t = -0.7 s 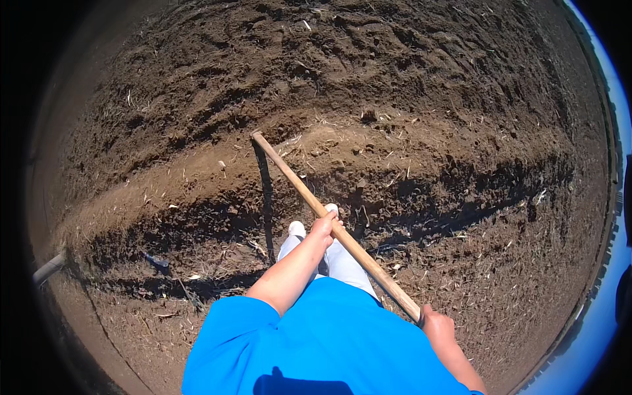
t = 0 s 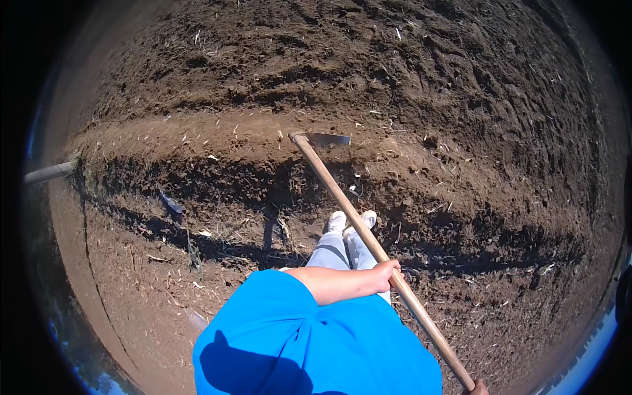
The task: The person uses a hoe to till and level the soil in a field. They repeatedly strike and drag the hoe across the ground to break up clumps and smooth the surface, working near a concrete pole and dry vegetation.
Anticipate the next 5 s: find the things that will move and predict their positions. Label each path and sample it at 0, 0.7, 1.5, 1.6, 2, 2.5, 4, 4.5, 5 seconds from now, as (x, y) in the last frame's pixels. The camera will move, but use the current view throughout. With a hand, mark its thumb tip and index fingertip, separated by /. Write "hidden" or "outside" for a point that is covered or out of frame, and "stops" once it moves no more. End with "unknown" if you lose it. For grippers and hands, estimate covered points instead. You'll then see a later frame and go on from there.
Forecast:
wooden-handled hoe: (370, 242) (364, 179) (476, 234) (479, 236) (467, 253) (470, 203) (504, 223) (522, 202) (546, 222)
left hand: (400, 264)/(398, 266) (366, 170)/(366, 177) (450, 206)/(451, 211) (456, 208)/(457, 213) (477, 254)/(478, 258) (445, 180)/(448, 189) (520, 231)/(520, 234) (518, 197)/(520, 201) (539, 216)/(540, 220)
right hand: (468, 389)/(476, 380) (439, 254)/(441, 249) (533, 303)/(536, 299) (538, 308)/(541, 305) (541, 327)/(544, 328) (518, 255)/(520, 251) (566, 281)/(568, 278) (560, 246)/(562, 240) (579, 259)/(580, 256)

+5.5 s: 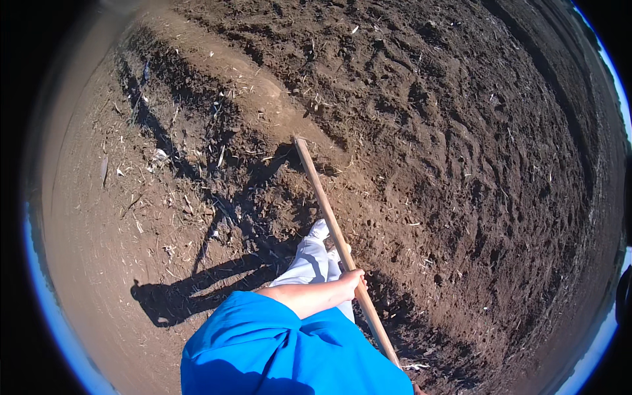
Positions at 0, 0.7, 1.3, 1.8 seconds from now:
wooden-handled hoe: (342, 245) (319, 169) (382, 276) (383, 296)
left hand: (362, 270)/(361, 273) (338, 176)/(338, 183) (390, 277)/(389, 282) (395, 286)/(394, 293)
right hand: (407, 392)/(412, 387) (371, 298)/(380, 295) (408, 367)/(415, 365) (417, 371)/(415, 361)

